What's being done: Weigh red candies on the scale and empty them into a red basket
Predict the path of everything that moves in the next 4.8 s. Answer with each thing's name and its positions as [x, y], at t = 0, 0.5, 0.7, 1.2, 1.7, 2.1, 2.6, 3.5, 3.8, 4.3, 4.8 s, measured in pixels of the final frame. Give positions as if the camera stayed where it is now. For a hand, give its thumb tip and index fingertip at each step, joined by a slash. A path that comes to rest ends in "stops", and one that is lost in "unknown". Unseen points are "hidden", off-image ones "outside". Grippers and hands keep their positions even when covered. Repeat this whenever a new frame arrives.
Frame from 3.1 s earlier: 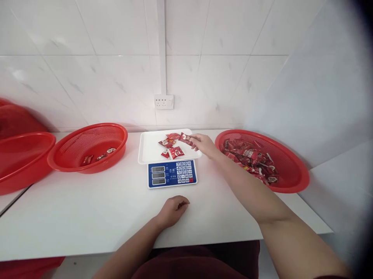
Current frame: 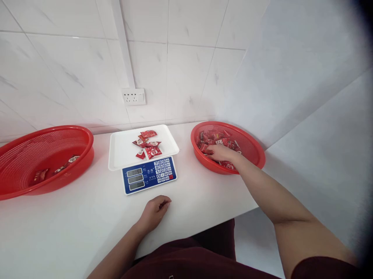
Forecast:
red candy packet with white edges: [141, 155] [141, 155] [141, 155] [141, 155] [141, 155] [141, 155] [141, 155] [141, 155] [141, 155] [139, 155] [136, 142]
red candy packet: hidden hidden hidden [207, 152] [218, 133] [196, 135] [148, 135] [145, 141] hidden hidden hidden
right hand: [208, 158]/[207, 157] [204, 155]/[203, 156] [208, 154]/[204, 154] [206, 155]/[206, 156] [220, 128]/[219, 128] [194, 132]/[195, 125] [148, 135]/[151, 130] [146, 145]/[151, 145] [141, 157]/[144, 153] [143, 158]/[143, 154] [135, 138]/[134, 140]

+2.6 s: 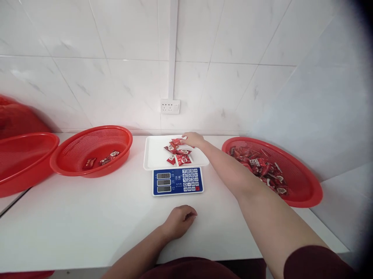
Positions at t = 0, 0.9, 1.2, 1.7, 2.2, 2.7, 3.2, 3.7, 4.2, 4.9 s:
red candy packet with white edges: [172, 160] [172, 160] [172, 160] [170, 159] [171, 147] [248, 143] [215, 152] [177, 150] [171, 157] [171, 157]
right hand: [180, 142]/[183, 137] [180, 151]/[183, 151] [174, 162]/[176, 158] [174, 162]/[174, 159] [172, 142]/[169, 144] [251, 142]/[248, 143] [216, 151]/[216, 139] [174, 147]/[175, 137] [204, 161]/[200, 156] [216, 182]/[210, 178]

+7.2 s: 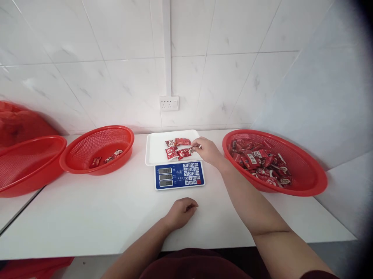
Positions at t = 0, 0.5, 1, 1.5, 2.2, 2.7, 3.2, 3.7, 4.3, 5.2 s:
red perforated basket: [98, 150] [98, 150] [98, 150] [98, 150] [98, 150] [98, 150] [98, 150] [98, 150] [98, 150] [75, 182]
red candy packet with white logo: [189, 151] [189, 152] [218, 146] [284, 155] [284, 158] [279, 160] hidden hidden hidden hidden
left hand: [194, 208]/[199, 207] [194, 208]/[199, 207] [194, 208]/[200, 208] [195, 207]/[199, 208] [195, 208]/[199, 207] [195, 207]/[199, 208] [195, 207]/[199, 207] [195, 206]/[199, 206] [130, 157]/[136, 156] [64, 211]/[69, 209]
right hand: [196, 147]/[191, 147] [198, 150]/[193, 150] [226, 149]/[223, 145] [290, 158]/[290, 158] [275, 156]/[282, 157] [274, 158]/[287, 150] [248, 163]/[247, 158] [243, 167]/[240, 163] stops

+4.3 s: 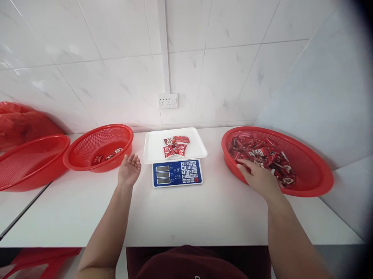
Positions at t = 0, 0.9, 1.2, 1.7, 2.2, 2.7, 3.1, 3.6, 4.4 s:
red perforated basket: [99, 147] [73, 180] [57, 195] [0, 250] [17, 213] [1, 227] [39, 152] stops
red perforated basket: [32, 161] [32, 161] [32, 161] [32, 161] [32, 161] [32, 161] [32, 161] [94, 145] [109, 155]
left hand: [128, 155]/[134, 154] [65, 205]/[70, 204] [74, 209]/[85, 203] [52, 216]/[66, 209] [53, 207]/[64, 201] [46, 209]/[55, 203] [113, 161]/[94, 153] [112, 160]/[105, 156] [163, 156]/[162, 145]

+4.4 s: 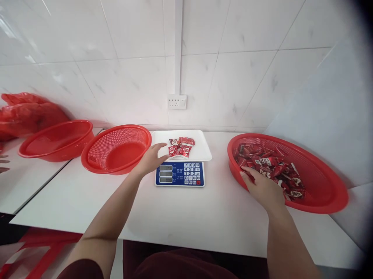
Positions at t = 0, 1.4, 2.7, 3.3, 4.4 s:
red candy packet with white edges: [185, 150] [185, 150] [151, 140] [126, 161] [126, 161]
left hand: [168, 155]/[167, 145] [171, 148]/[168, 148] [183, 196]/[184, 195] [188, 209]/[192, 208] [188, 207]/[192, 207]
right hand: [244, 173]/[242, 168] [244, 173]/[243, 169] [154, 140]/[154, 135] [187, 145]/[184, 140] [196, 155]/[196, 149]

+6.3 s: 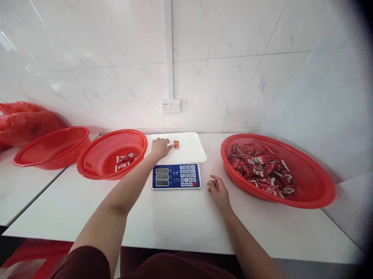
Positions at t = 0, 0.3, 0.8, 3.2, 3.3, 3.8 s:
small orange candy packet: [176, 144] [178, 144] [139, 139] hidden hidden hidden
red candy packet with white label: hidden hidden hidden [236, 149] [244, 146] [262, 142]
left hand: [172, 145]/[169, 144] [179, 145]/[178, 143] [140, 141]/[140, 137] [191, 202]/[195, 203] [191, 201]/[194, 202] [198, 197]/[201, 197]
right hand: [209, 181]/[210, 176] [209, 181]/[209, 177] [207, 182]/[205, 178] [237, 153]/[238, 150] [241, 151]/[241, 147] [264, 144]/[264, 137]

